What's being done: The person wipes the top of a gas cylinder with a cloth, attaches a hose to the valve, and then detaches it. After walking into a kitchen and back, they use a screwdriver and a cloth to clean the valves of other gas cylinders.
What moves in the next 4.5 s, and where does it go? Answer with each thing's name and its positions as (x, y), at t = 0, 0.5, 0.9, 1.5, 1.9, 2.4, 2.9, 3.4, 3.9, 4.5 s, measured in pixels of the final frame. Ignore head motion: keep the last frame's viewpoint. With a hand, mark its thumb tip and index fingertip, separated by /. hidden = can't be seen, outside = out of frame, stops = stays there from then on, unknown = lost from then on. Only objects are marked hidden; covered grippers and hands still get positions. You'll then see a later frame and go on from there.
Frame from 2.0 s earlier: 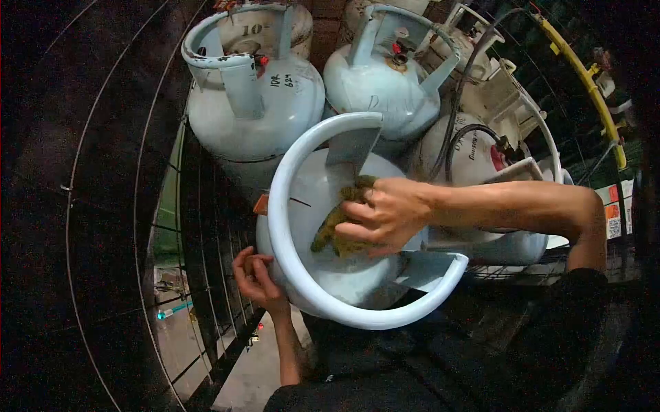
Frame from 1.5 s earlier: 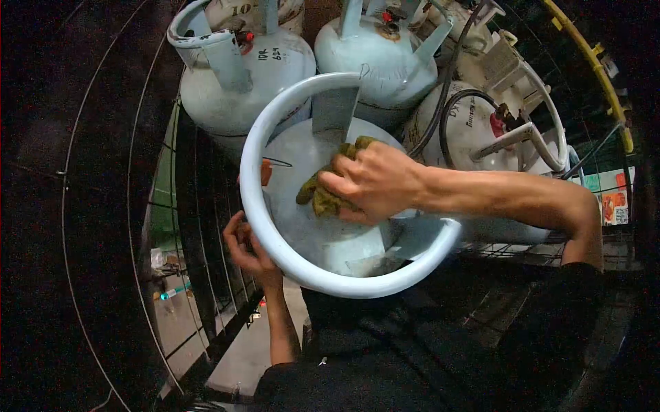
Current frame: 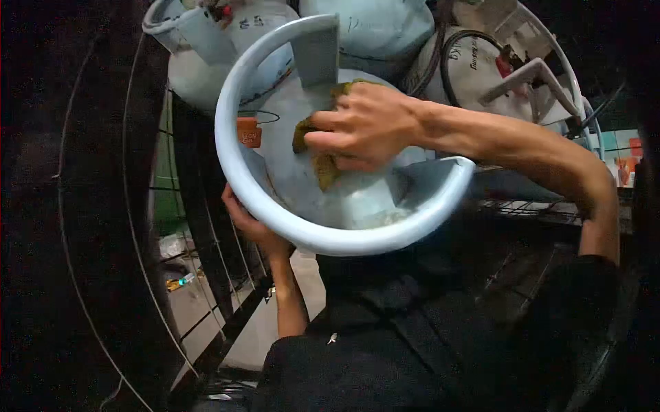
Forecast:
yellow-green cloth: (322, 149) (394, 113) (516, 130) (407, 109) (389, 113) (389, 108) (391, 106) (390, 107) (395, 103) (394, 102)
left hand: (265, 189)/(237, 177) (237, 104)/(217, 65) (515, 167)/(495, 87) (400, 99)/(377, 89) (396, 113)/(354, 117) (394, 107)/(355, 117) (400, 134)/(347, 116) (398, 134)/(359, 112) (399, 127)/(352, 106) (340, 98)/(357, 90)
right hand: (342, 151)/(323, 138) (411, 67)/(401, 60) (514, 53)/(504, 50) (420, 139)/(419, 128) (393, 139)/(407, 135) (397, 147)/(399, 133) (392, 142)/(408, 142) (391, 143)/(402, 141) (394, 138)/(405, 132) (407, 143)/(427, 126)

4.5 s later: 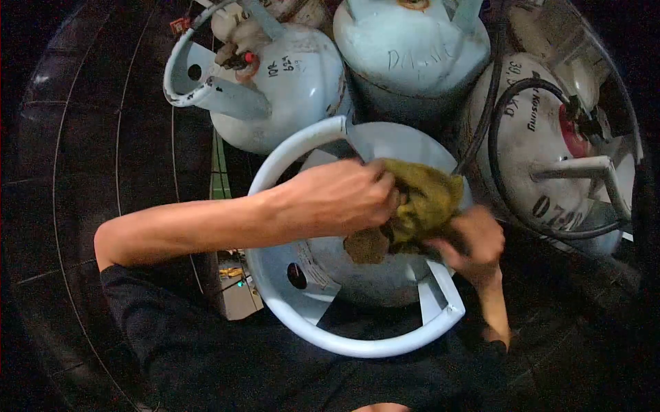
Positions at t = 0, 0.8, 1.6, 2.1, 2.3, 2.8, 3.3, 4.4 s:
yellow-green cloth: (421, 202) (421, 197) (395, 213) (415, 224) (422, 231) (407, 233) (439, 231) (403, 233)
left hand: (360, 206)/(382, 190) (376, 196)/(392, 184) (320, 210)/(333, 178) (241, 258)/(246, 248) (260, 256)/(265, 249) (272, 257)/(276, 250) (274, 281)/(276, 273) (256, 271)/(260, 261)
right hand: (430, 241)/(454, 227) (424, 233)/(421, 226) (423, 238)/(408, 214) (405, 225)/(392, 207) (404, 228)/(391, 207) (408, 244)/(383, 206) (410, 244)/(394, 214) (413, 242)/(393, 221)

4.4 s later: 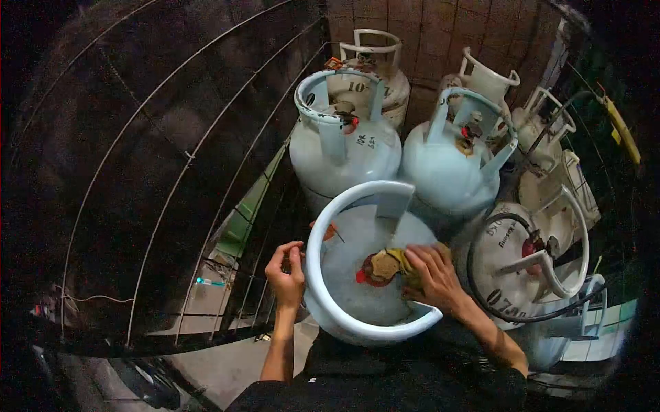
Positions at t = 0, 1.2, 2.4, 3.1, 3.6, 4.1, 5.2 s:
yellow-green cloth: (410, 266) (429, 272) (436, 326) (428, 322) (430, 319) (436, 326) (425, 331)
black gas hose with brass connector: (531, 149) (531, 149) (505, 201) (509, 198) (514, 198) (540, 173) (542, 169)
left hand: (296, 247)/(300, 244) (419, 265)/(419, 253) (420, 279)/(408, 262) (425, 258)/(410, 250) (428, 275)/(431, 260) (424, 282)/(429, 259) (431, 287)/(423, 263)
right hand: (411, 278)/(411, 252) (429, 279)/(432, 264) (445, 281)/(436, 273) (407, 275)/(406, 263) (408, 282)/(406, 263) (408, 280)/(407, 263) (416, 269)/(405, 274)

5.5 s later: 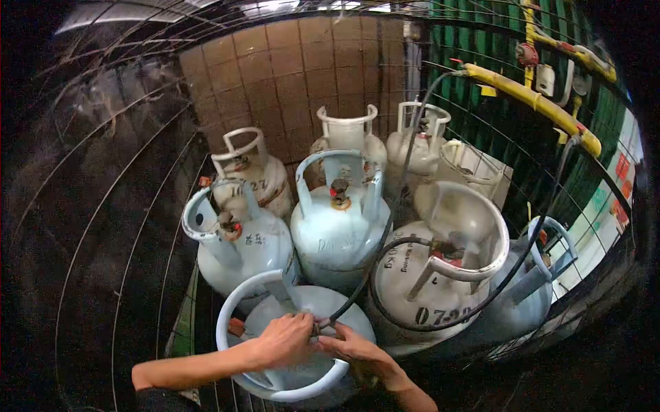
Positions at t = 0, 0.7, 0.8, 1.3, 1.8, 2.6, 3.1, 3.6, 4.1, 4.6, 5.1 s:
yellow-green cloth: (366, 373) (355, 367) (355, 367) (351, 366) (354, 365) (362, 368) (347, 336) (296, 268) (294, 260) (281, 260) (279, 253)
black gas hose with brass connector: (400, 185) (387, 209) (385, 210) (386, 213) (384, 219) (368, 231) (384, 223) (375, 205) (376, 217) (370, 221) (370, 221)
left hand: (320, 343)/(312, 322) (312, 326)/(307, 323) (307, 322)/(302, 319) (317, 331)/(311, 323) (316, 332)/(315, 321) (305, 316)/(304, 314) (299, 284)/(310, 271) (194, 225)/(199, 220) (226, 267)/(229, 265) (253, 250)/(239, 234) (254, 253)/(244, 243)
right hand: (322, 333)/(320, 329) (322, 334)/(322, 330) (322, 336)/(324, 341) (323, 322)/(320, 332) (324, 333)/(320, 331) (319, 314)/(323, 324) (335, 269)/(331, 285) (259, 217)/(262, 221) (259, 244)/(269, 247) (237, 229)/(243, 223) (245, 208)/(250, 205)

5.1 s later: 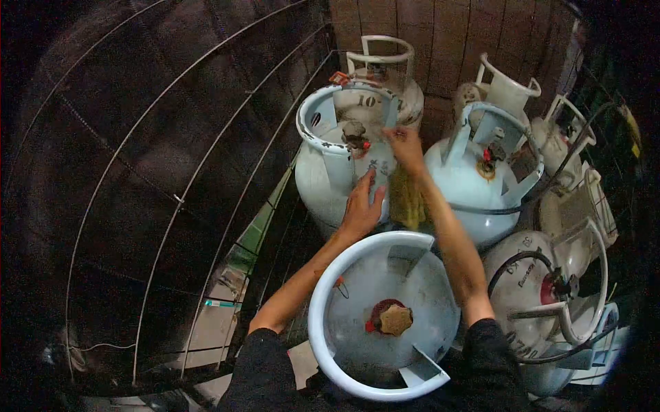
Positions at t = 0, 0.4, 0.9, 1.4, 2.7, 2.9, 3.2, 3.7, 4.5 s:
yellow-green cloth: (407, 198) (400, 190) (389, 206) (380, 178) (386, 177) (375, 179) (375, 182) (376, 183) (384, 198)
left hand: (381, 189)/(373, 171) (383, 153)/(377, 149) (367, 193)/(369, 188) (331, 215)/(332, 210) (303, 275)/(305, 272) (302, 273)/(304, 269) (303, 272)/(306, 269) (302, 272)/(304, 269) (306, 237)/(309, 233)
right hand: (387, 128)/(392, 127) (386, 148)/(391, 133) (363, 154)/(369, 137) (383, 133)/(387, 133) (393, 144)/(396, 134) (370, 141)/(378, 127) (358, 145)/(369, 130) (366, 147)/(369, 134) (369, 151)/(378, 139)

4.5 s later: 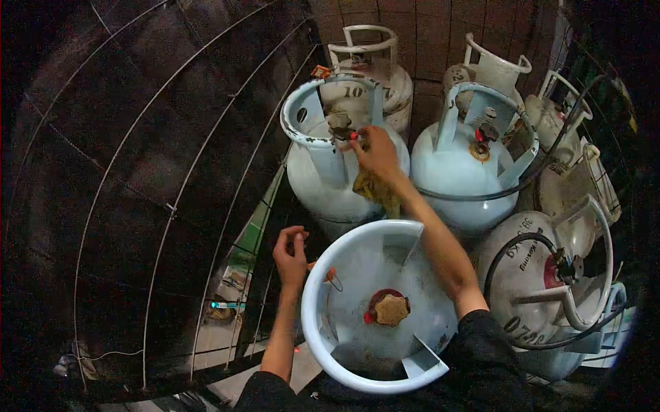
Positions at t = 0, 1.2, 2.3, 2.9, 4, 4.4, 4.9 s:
yellow-green cloth: (375, 187) (371, 182) hidden hidden (183, 376) outside hidden
left hand: (299, 233)/(301, 229) (324, 225)/(324, 222) (284, 307)/(283, 308) (291, 376)/(296, 378) outside outside outside
right hand: (356, 142)/(365, 129) (360, 137)/(364, 133) (405, 83)/(401, 63) (259, 391)/(266, 379) (174, 382)/(176, 376) outside unknown

